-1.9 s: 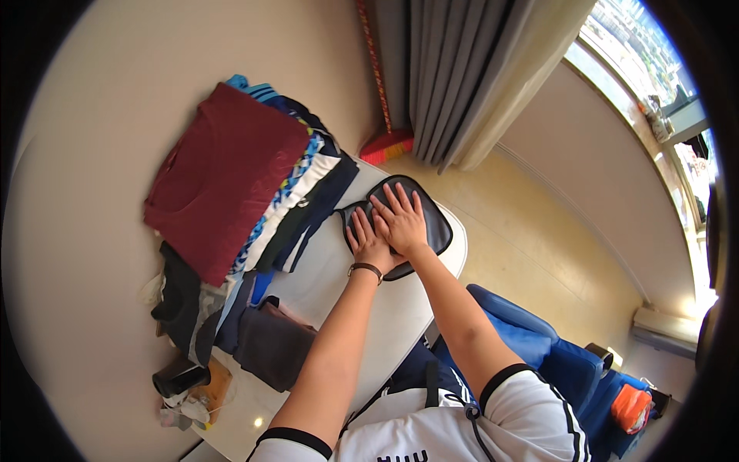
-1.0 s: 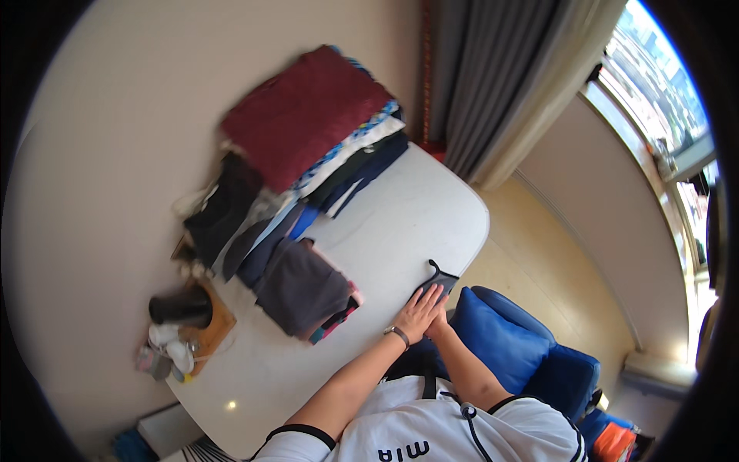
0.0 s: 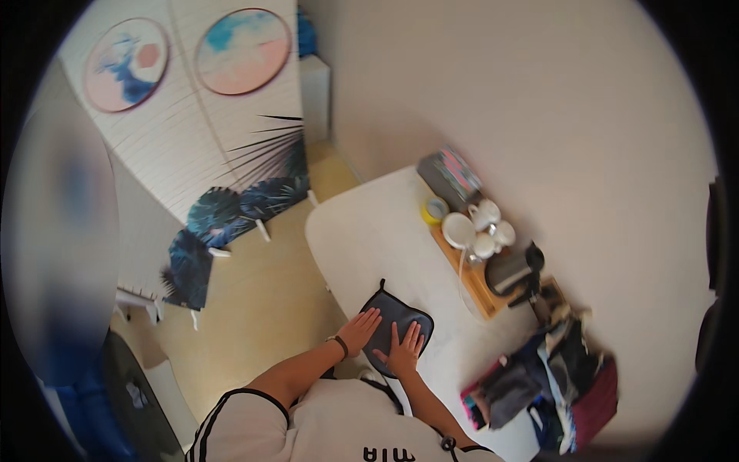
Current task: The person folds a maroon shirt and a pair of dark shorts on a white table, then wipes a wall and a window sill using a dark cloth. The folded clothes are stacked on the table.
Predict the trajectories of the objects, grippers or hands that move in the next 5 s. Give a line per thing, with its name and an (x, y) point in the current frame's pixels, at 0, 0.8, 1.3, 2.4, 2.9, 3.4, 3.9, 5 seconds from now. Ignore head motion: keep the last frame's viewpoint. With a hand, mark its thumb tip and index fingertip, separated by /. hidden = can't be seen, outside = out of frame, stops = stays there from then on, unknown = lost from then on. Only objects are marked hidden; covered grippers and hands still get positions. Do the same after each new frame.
grey and purple cleaning cloth: (395, 325) (342, 251) (346, 247) (339, 224) (380, 213) (400, 209) (371, 229) (335, 228)
left hand: (365, 340)/(378, 317) (334, 274)/(313, 263) (341, 264)/(328, 266) (325, 240)/(324, 240) (366, 224)/(370, 226) (390, 210)/(389, 223) (358, 233)/(360, 246) (325, 249)/(326, 253)
right hand: (374, 351)/(396, 323) (336, 276)/(348, 247) unknown

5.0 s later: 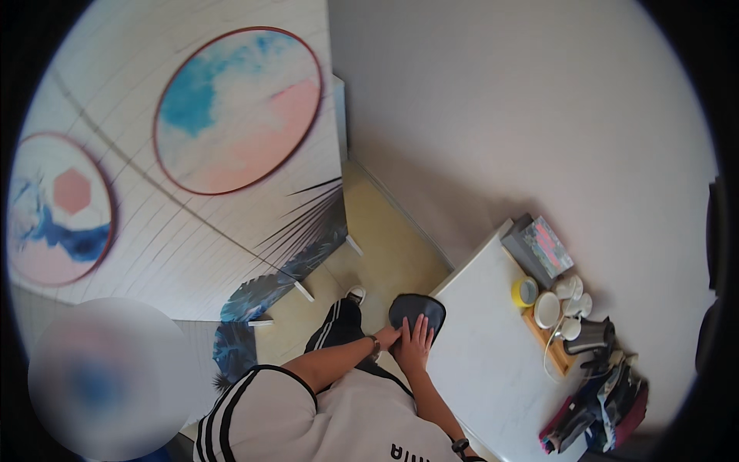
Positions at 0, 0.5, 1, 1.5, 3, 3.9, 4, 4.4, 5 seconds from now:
grey and purple cleaning cloth: (417, 315) (394, 319) (263, 245) (192, 152) (240, 128) (248, 162) (264, 180) (254, 203) (261, 261)
left hand: (406, 335)/(404, 333) (385, 313)/(384, 317) (250, 242)/(245, 238) (180, 203)/(177, 194) (229, 190)/(225, 178) (220, 230)/(222, 219) (227, 241)/(231, 231) (228, 261)/(230, 257) (246, 283)/(249, 281)
right hand: (399, 340)/(406, 318) (397, 327)/(391, 312) (287, 244)/(278, 226) (183, 188)/(169, 171) (216, 156)/(229, 140) (223, 180)/(233, 166) (251, 191)/(267, 175) (237, 214)/(252, 201) (266, 251)/(273, 250)

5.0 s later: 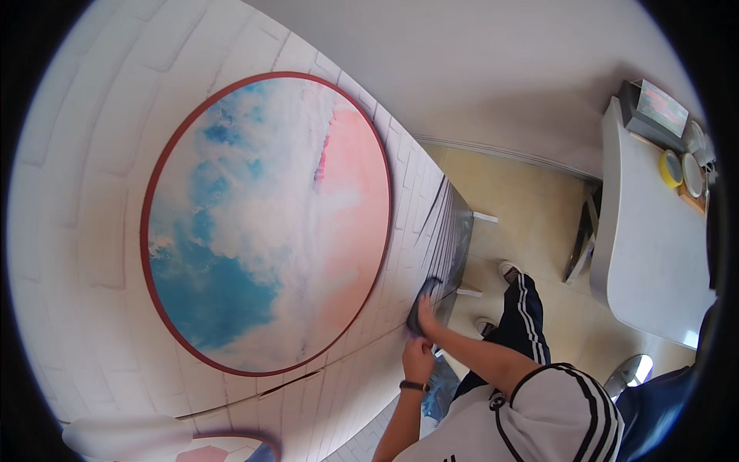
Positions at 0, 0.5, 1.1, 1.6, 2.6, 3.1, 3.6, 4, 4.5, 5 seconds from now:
grey and purple cleaning cloth: (423, 307) (432, 188) (437, 260) (442, 270) (267, 378) (262, 422) (361, 399) (327, 419) (371, 340) (414, 321)
left hand: (424, 344)/(427, 340) (428, 263)/(432, 256) (445, 305)/(449, 302) (467, 305)/(468, 302) (333, 411)/(319, 409) (323, 439)/(313, 439) (379, 412)/(376, 408) (356, 412)/(349, 412) (398, 349)/(400, 345) (442, 322)/(439, 319)
right hand: (419, 291)/(423, 284) (416, 182)/(420, 162) (436, 233)/(442, 230) (436, 261)/(436, 257) (269, 388)/(245, 384) (260, 439)/(232, 438) (354, 408)/(341, 413) (327, 443)/(316, 444) (368, 364)/(364, 366) (419, 337)/(415, 336)

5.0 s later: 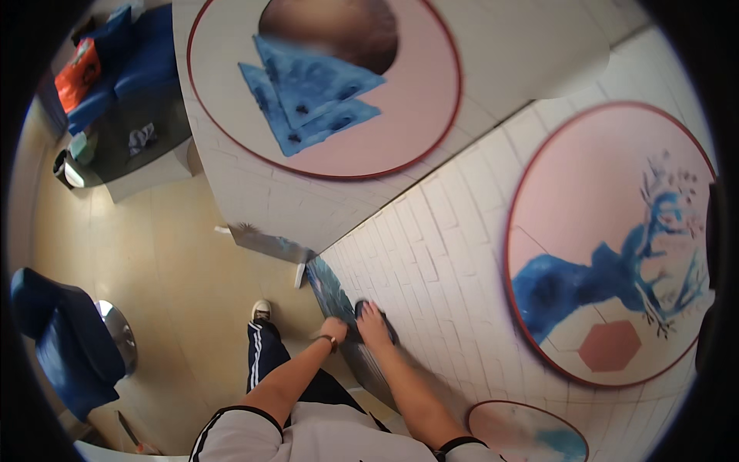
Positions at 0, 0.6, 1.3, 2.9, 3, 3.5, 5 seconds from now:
grey and purple cleaning cloth: (371, 323) (363, 303) (313, 338) (272, 207) (303, 179) (389, 145) (370, 147)
left hand: (344, 331)/(347, 329) (344, 311)/(348, 307) (329, 322)/(329, 330) (214, 194)/(220, 177) (240, 165)/(241, 154) (315, 136)/(317, 132) (292, 163)/(281, 165)
right hand: (362, 323)/(364, 319) (355, 301)/(357, 296) (320, 344)/(314, 328) (311, 234)/(320, 229) (345, 206)/(354, 201) (396, 145)/(453, 168) (358, 135)/(396, 129)

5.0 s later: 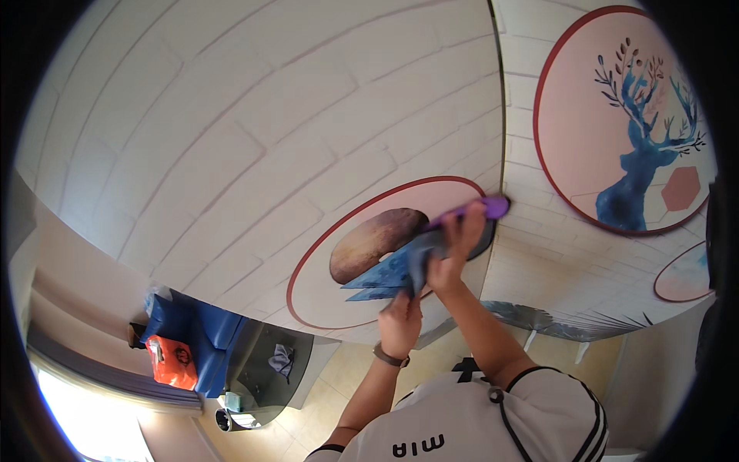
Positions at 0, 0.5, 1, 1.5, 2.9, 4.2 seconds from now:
grey and purple cleaning cloth: (448, 240) (367, 301) (376, 339) (446, 295) (445, 309) (390, 287)
left hand: (418, 296)/(414, 304) (355, 349)/(358, 352) (373, 358)/(373, 355) (403, 327)/(398, 328) (416, 339)/(413, 339) (372, 330)/(384, 336)
right hand: (437, 247)/(450, 217) (340, 326)/(343, 299) (391, 314)/(384, 310) (445, 286)/(457, 271) (441, 305)/(448, 297) (349, 318)/(338, 290)

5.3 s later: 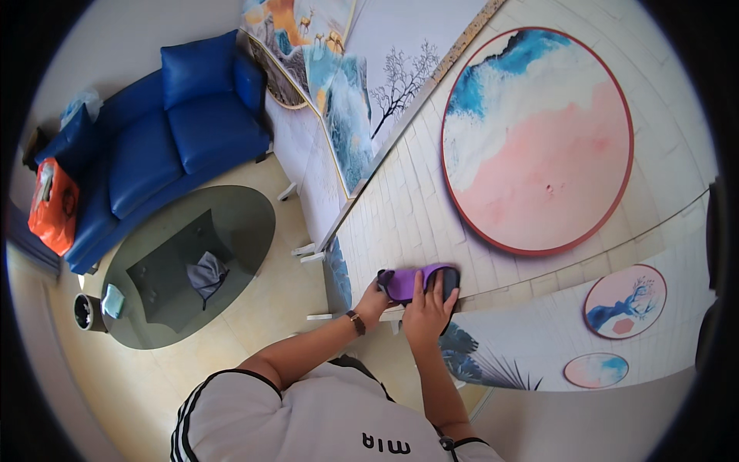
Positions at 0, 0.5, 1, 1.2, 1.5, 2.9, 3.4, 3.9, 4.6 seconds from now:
grey and purple cleaning cloth: (416, 284) (396, 295) (466, 204) (432, 187) (414, 236) (362, 303) (361, 264) (340, 353) (315, 208)
left hand: (399, 287)/(399, 275) (379, 286)/(385, 281) (436, 216)/(448, 198) (411, 199)/(418, 200) (398, 230)/(406, 223) (349, 313)/(345, 313) (343, 281)/(346, 285) (326, 348)/(327, 355) (303, 202)/(307, 195)
right hand: (420, 297)/(423, 272) (391, 300)/(396, 281) (456, 227)/(486, 201) (425, 203)/(443, 179) (413, 255)/(422, 234) (355, 283)/(360, 280) (348, 255)/(352, 248) (344, 349)/(349, 351) (335, 224)/(336, 222)

